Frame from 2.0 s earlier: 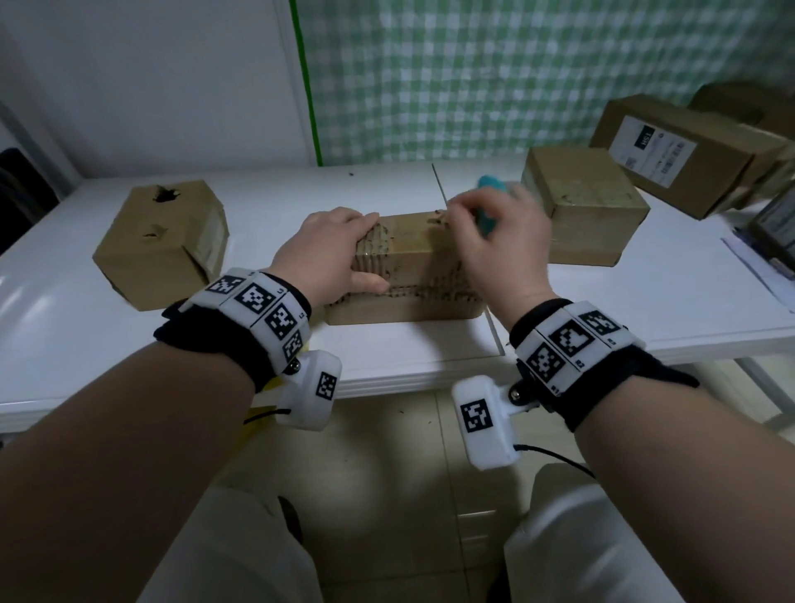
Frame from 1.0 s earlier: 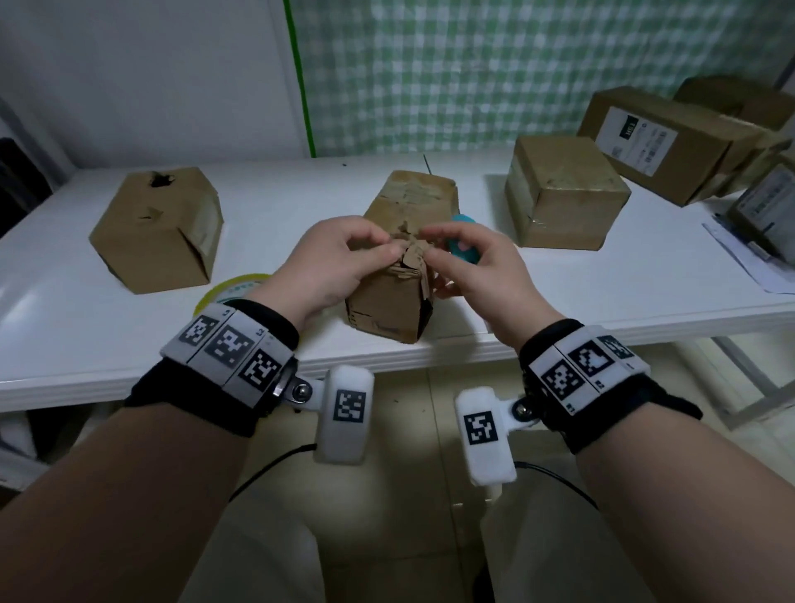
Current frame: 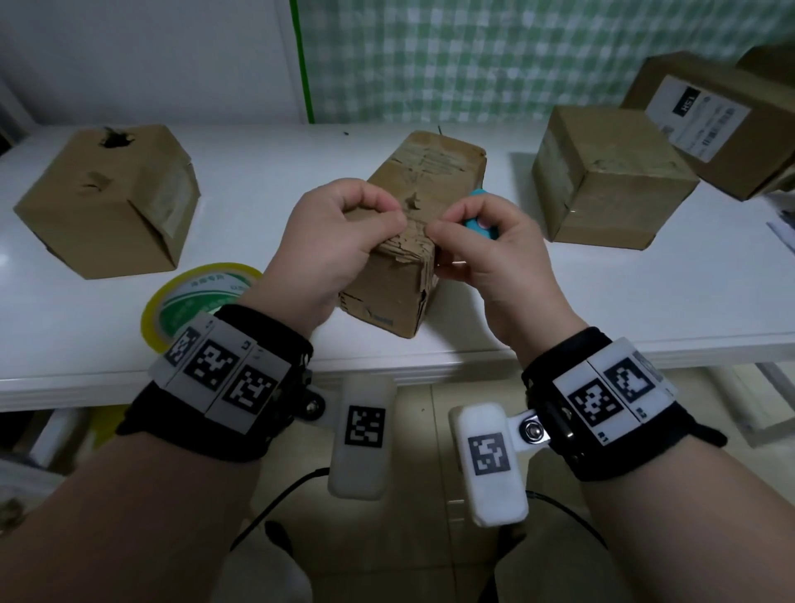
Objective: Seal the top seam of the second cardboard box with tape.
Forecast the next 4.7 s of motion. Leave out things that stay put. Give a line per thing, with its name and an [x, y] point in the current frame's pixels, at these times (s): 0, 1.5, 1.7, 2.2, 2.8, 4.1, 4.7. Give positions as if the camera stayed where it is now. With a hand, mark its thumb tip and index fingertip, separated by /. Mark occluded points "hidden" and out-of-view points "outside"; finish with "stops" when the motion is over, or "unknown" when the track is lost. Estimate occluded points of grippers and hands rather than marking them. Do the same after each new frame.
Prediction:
long worn cardboard box: [412, 231] [399, 231] [399, 230] [395, 246] stops
yellow tape roll: [201, 306] [201, 306] [201, 306] [201, 306] [222, 276] [430, 110] hidden
small teal cutter: [479, 216] [474, 220] [473, 219] [488, 196] [498, 204] [507, 195] [583, 241]
left hand: [407, 217]/[402, 212] [373, 224]/[395, 189] [386, 229]/[396, 188] [306, 242]/[295, 225] [245, 224]/[211, 166] [404, 151]/[404, 50] [465, 194]/outside
right hand: [427, 232]/[446, 230] [429, 224]/[447, 222] [428, 223]/[446, 221] [438, 187]/[441, 201] [471, 208]/[479, 167] [419, 217]/[455, 186] [510, 128]/[540, 193]

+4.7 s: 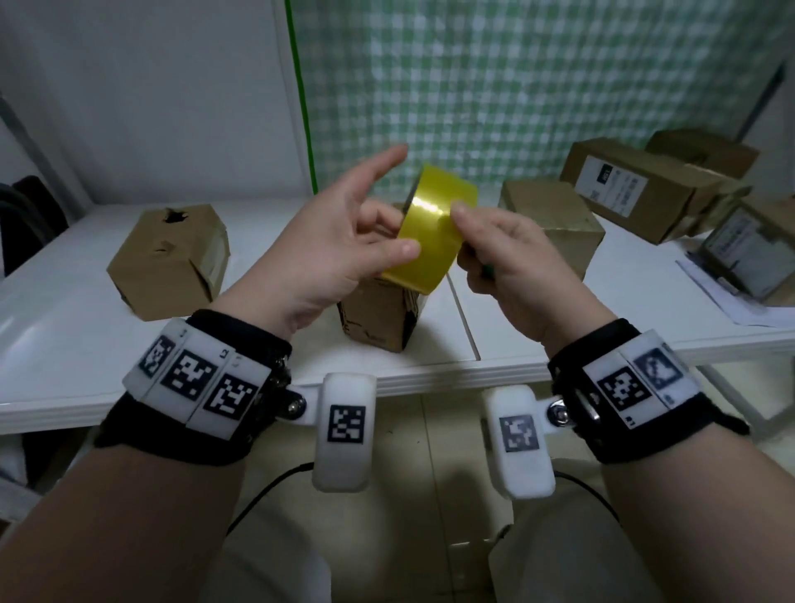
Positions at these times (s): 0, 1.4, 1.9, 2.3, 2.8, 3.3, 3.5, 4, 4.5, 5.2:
yellow tape roll: [430, 229] [452, 261] [437, 266] [454, 280] [446, 288] [442, 291] [432, 277] [431, 265] [430, 279] [437, 284]
small teal cutter: [488, 270] [504, 264] [501, 268] [509, 258] [508, 270] [503, 282] [496, 288] [495, 285] [499, 287] [489, 251]
left hand: [420, 246]/[405, 148] [439, 307]/[424, 280] [456, 247]/[389, 183] [450, 329]/[440, 189] [427, 332]/[437, 205] [427, 337]/[429, 206] [437, 312]/[411, 191] [439, 306]/[408, 184] [446, 306]/[418, 183] [444, 311]/[424, 194]
right hand: [443, 211]/[460, 245] [461, 202]/[483, 232] [450, 230]/[442, 243] [457, 185]/[463, 222] [448, 221]/[475, 239] [440, 248]/[462, 250] [438, 255]/[449, 251] [445, 228]/[443, 256] [444, 242]/[450, 259] [429, 274]/[465, 262]

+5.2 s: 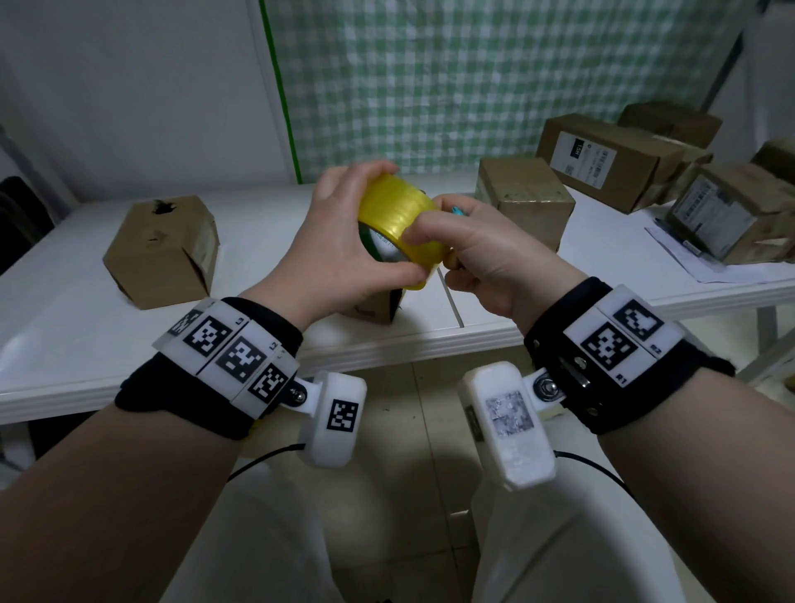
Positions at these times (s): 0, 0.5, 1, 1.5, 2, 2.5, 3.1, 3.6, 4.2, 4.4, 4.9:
yellow tape roll: [401, 230] [399, 228] [405, 227] [402, 227] [442, 231] [446, 227] [445, 229] [455, 223] [460, 223] [456, 229] [455, 230]
small teal cutter: [457, 216] [455, 217] [463, 210] [484, 231] [482, 228] [479, 238] [468, 241] [467, 235] [463, 239] stops
left hand: [422, 275]/[398, 169] [418, 270]/[398, 166] [426, 267]/[401, 165] [423, 231]/[402, 160] [426, 202]/[419, 178] [392, 203]/[405, 189] [401, 223]/[408, 204] [401, 207]/[399, 224] [404, 209]/[396, 225] [410, 207]/[400, 218] [398, 218]/[394, 232]
right hand: [406, 241]/[436, 227] [398, 238]/[421, 229] [414, 238]/[435, 226] [428, 248]/[434, 239] [428, 238]/[441, 228] [432, 246]/[448, 233] [426, 250]/[441, 238] [432, 240]/[445, 234] [433, 246]/[445, 233] stops

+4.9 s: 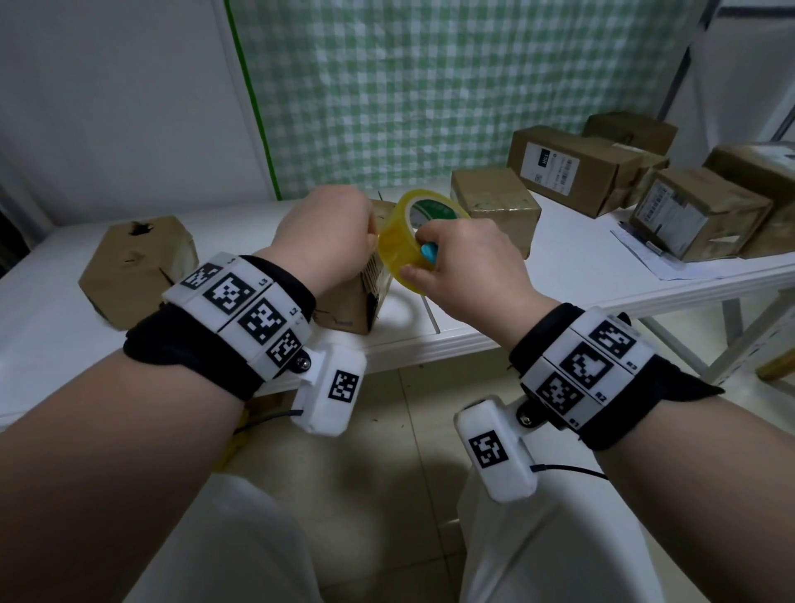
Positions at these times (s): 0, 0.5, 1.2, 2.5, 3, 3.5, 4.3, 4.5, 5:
yellow tape roll: [422, 240] [421, 242] [425, 248] [426, 243] [437, 239] [442, 239] [423, 274] [420, 272] [437, 265]
small teal cutter: [429, 252] [426, 257] [432, 259] [428, 262] [441, 250] [439, 245] [477, 260] [471, 257] [455, 224]
left hand: [368, 231]/[365, 245] [369, 230]/[358, 245] [379, 240]/[386, 227] [383, 248]/[387, 235] [398, 227]/[396, 240] [387, 219]/[391, 226] [359, 206]/[376, 227] [386, 226]/[379, 235] [367, 203]/[359, 227]
right hand: [397, 259]/[409, 241] [398, 266]/[412, 255] [404, 266]/[415, 249] [401, 270]/[416, 262] [412, 252]/[424, 243] [417, 251]/[437, 254] [431, 280]/[434, 278] [430, 256]/[430, 269] [413, 220]/[426, 226]

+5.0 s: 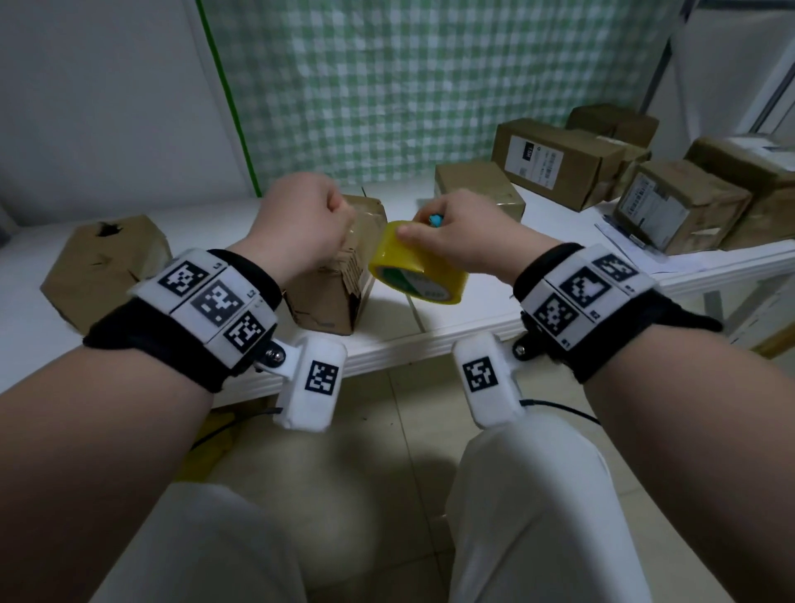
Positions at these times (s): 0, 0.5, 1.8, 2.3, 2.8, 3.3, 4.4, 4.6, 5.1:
long worn cardboard box: [338, 265] [338, 265] [338, 265] [338, 265] [338, 265] [338, 265] [343, 260] [346, 266] [362, 255]
yellow tape roll: [419, 264] [420, 275] [418, 276] [413, 282] [398, 293] [396, 295] [391, 295] [371, 327] [360, 329]
small teal cutter: [436, 221] [429, 217] [409, 225] [404, 236] hidden hidden [395, 248] [387, 267] [376, 256]
left hand: [345, 201]/[337, 226] [314, 203]/[303, 210] [302, 228]/[290, 247] [302, 234]/[289, 251] [302, 244]/[289, 255] [310, 230]/[318, 217] [349, 271]/[326, 225] [332, 280]/[321, 232] [344, 277]/[330, 230]
right hand: [393, 218]/[407, 224] [385, 224]/[424, 234] [376, 236]/[399, 241] [371, 244]/[393, 248] [348, 257]/[386, 255] [349, 255]/[384, 255] [363, 262]/[377, 265] [357, 288]/[367, 293] [352, 281]/[360, 296]

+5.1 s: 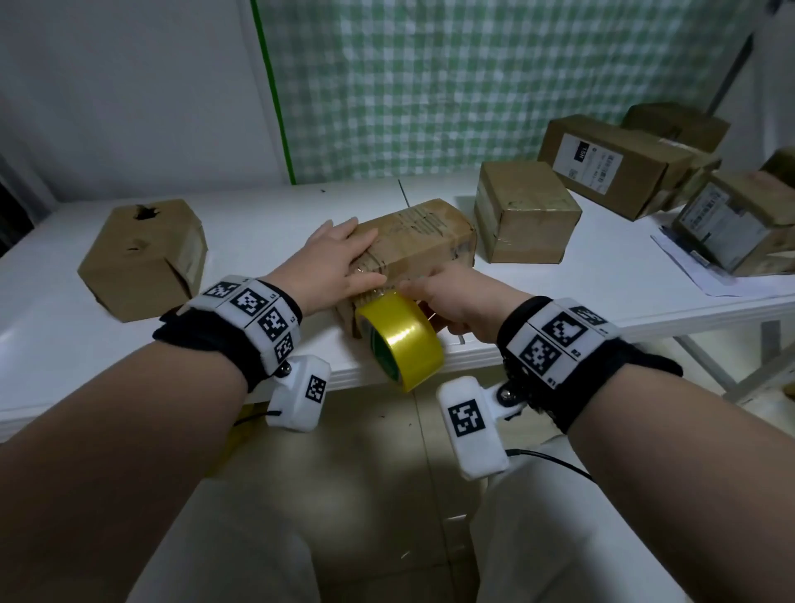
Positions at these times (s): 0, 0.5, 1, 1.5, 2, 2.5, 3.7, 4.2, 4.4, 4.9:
yellow tape roll: [400, 339] [398, 334] [331, 334] [331, 340] [333, 365] [336, 356] [333, 366] [334, 359] stops
small teal cutter: [423, 263] [411, 251] [400, 239] [367, 252] [366, 256] [387, 239] [343, 285] [344, 285] [350, 281] [362, 277]
left hand: [385, 280]/[372, 229] [382, 299]/[379, 321] [336, 292]/[339, 294] [334, 294]/[344, 298] [341, 313]/[346, 323] [347, 305]/[351, 311] [339, 310]/[341, 308] [341, 311]/[341, 305] [343, 308]/[339, 299] [343, 308]/[340, 296]
right hand: [396, 287]/[402, 303] [393, 278]/[400, 294] [374, 268]/[376, 243] [330, 270]/[328, 235] [330, 272]/[331, 240] [380, 250]/[361, 228] [326, 291]/[337, 273] [326, 291]/[331, 274] [330, 287]/[331, 270] [340, 286]/[349, 273]

